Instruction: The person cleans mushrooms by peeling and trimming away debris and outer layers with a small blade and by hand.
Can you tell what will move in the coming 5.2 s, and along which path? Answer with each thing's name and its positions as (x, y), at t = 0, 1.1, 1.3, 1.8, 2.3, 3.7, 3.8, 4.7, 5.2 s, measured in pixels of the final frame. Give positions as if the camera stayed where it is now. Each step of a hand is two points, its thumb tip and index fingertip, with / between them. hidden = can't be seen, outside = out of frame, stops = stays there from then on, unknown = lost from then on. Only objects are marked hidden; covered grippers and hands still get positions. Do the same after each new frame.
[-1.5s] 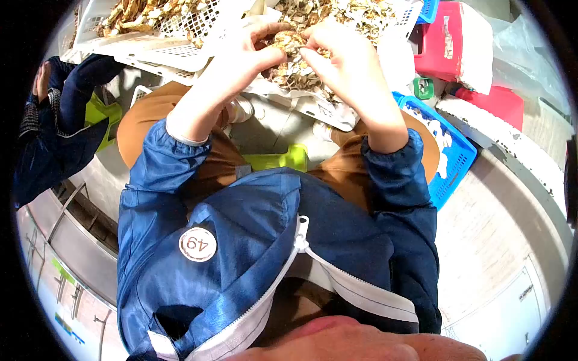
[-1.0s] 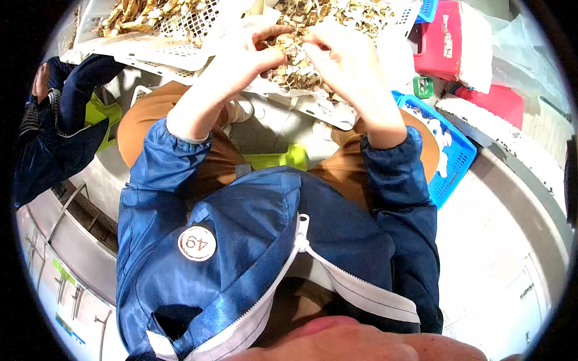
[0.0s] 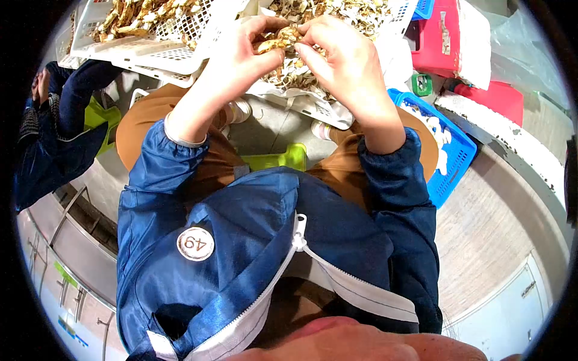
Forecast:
mushroom: (279, 41) (285, 39) (287, 39) (287, 43) (294, 32) (279, 22) (273, 22) (268, 26) (268, 22)
small metal blade: hidden (310, 38) (311, 37) (330, 22) (315, 37) (299, 21) (296, 23) (299, 24) (301, 25)
left hand: (281, 53)/(284, 24) (273, 54)/(286, 19) (276, 55)/(290, 20) (272, 59)/(291, 20) (277, 49)/(286, 12) (281, 54)/outside (290, 52)/outside (222, 17)/(281, 3) (216, 10)/outside
right hand: (302, 47)/(310, 42) (322, 38)/(332, 33) (322, 45)/(330, 41) (342, 33)/(350, 34) (330, 47)/(336, 43) (306, 30)/(310, 29) (306, 31)/(315, 28) (343, 22)/(346, 21) (312, 35)/(321, 33)

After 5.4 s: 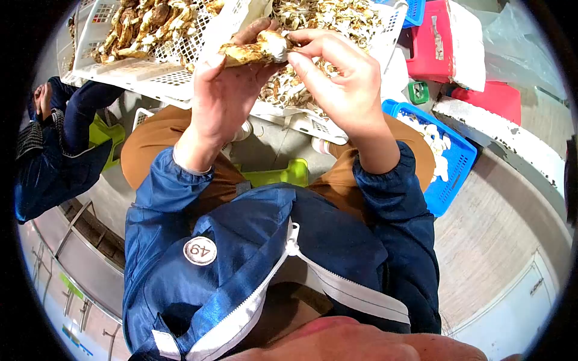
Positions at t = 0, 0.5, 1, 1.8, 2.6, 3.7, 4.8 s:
mushroom: (256, 51) (252, 52) (261, 50) (275, 71) (246, 59) (251, 61) (246, 57)
left hand: (213, 45)/(263, 21) (207, 47)/(263, 23) (249, 64)/(255, 14) (289, 93)/(267, 25) (258, 63)/(251, 26) (270, 68)/(259, 26) (245, 67)/(259, 26)
right hand: (296, 61)/(305, 59) (298, 55)/(300, 49) (314, 48)/(324, 43) (292, 62)/(298, 60) (297, 62)/(308, 56) (292, 65)/(295, 61) (292, 68)/(300, 64)

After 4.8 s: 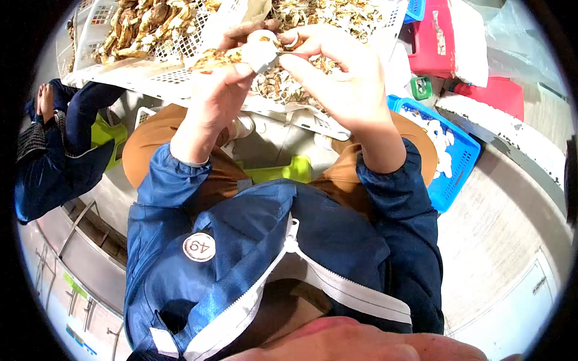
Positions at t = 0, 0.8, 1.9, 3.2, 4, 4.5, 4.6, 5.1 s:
mushroom: (244, 54) (251, 49) (275, 73) (251, 60) (267, 47) (264, 67) (266, 67) (270, 59)
small metal blade: (278, 53) (275, 55) (278, 54) (285, 55) (285, 55) (269, 72) (272, 71) (276, 67)
left hand: (242, 64)/(256, 23) (214, 56)/(255, 27) (274, 75)/(268, 28) (266, 71)/(266, 26) (278, 81)/(260, 36) (279, 85)/(273, 35) (277, 83)/(272, 34) (285, 92)/(272, 45)
right hand: (290, 63)/(298, 59) (285, 67)/(294, 59) (290, 61)/(299, 59) (298, 60)/(309, 59) (295, 62)/(301, 55) (281, 78)/(287, 70) (283, 75)/(289, 69) (353, 25)/(360, 27)

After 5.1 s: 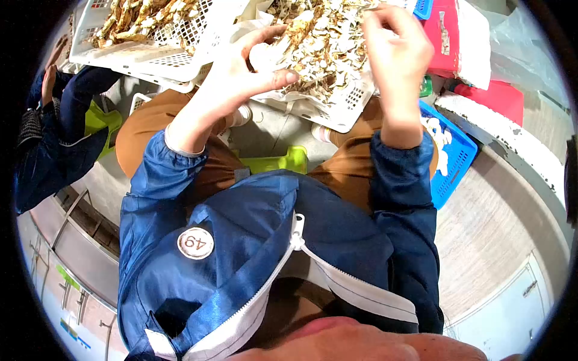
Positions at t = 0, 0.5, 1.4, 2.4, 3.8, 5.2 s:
mushroom: (278, 45) (277, 45) (282, 49) (285, 59) (280, 53) (287, 48)
small metal blade: (285, 52) (290, 48) (294, 46) hidden (291, 56) (309, 40)
right hand: (367, 17)/(374, 20) (303, 54)/(308, 50) (301, 55)/(309, 47) (313, 44)/(320, 43) (304, 64)/(310, 56) (316, 43)/(323, 38)

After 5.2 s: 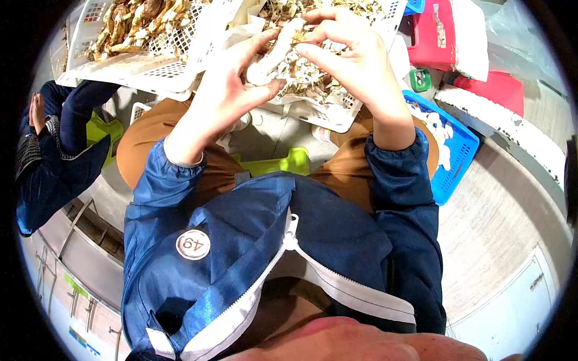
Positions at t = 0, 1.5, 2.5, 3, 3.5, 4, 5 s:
mushroom: (275, 52) (272, 40) (264, 35) (277, 49) (270, 41) (276, 35) (269, 36)
small metal blade: (294, 43) (292, 37) (294, 42) (289, 62) (326, 16) (285, 51) (285, 52)
left hand: (283, 83)/(277, 31) (266, 64)/(271, 32) (232, 50)/(267, 27) (270, 76)/(284, 30) (265, 68)/(267, 27) (254, 51)/(272, 28) (245, 43)/(274, 31)
right hand: (302, 46)/(309, 40) (303, 48)/(306, 43) (305, 51)/(311, 43) (307, 69)/(310, 60) (333, 26)/(334, 22) (299, 57)/(301, 51) (375, 8)/(375, 3)

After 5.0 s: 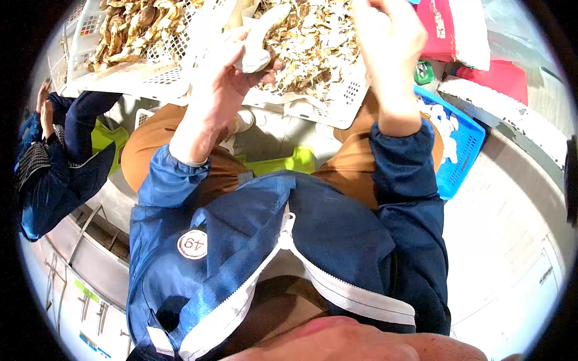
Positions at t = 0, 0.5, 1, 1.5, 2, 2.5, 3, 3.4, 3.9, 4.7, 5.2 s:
small metal blade: (274, 51) (274, 51) (267, 41) (267, 45) (268, 49) (268, 53) (275, 42) (280, 34) (267, 48) hidden hidden
left hand: (234, 45)/(264, 31) (248, 50)/(260, 28) (242, 47)/(253, 30) (255, 53)/(254, 27) (227, 45)/(255, 31) (237, 41)/(260, 27) (237, 45)/(255, 31) (257, 54)/(260, 35) (228, 42)/(254, 39) (242, 43)/(263, 37) (235, 47)/(260, 39)
right hand: outside (289, 55)/(291, 48) (276, 48)/(279, 43) (336, 12)/(338, 10) (321, 21)/(323, 18) (281, 55)/(286, 49) (327, 12)/(330, 9) (294, 34)/(298, 35) (280, 52)/(289, 53) (306, 24)/(314, 26) (320, 20)/(325, 22)

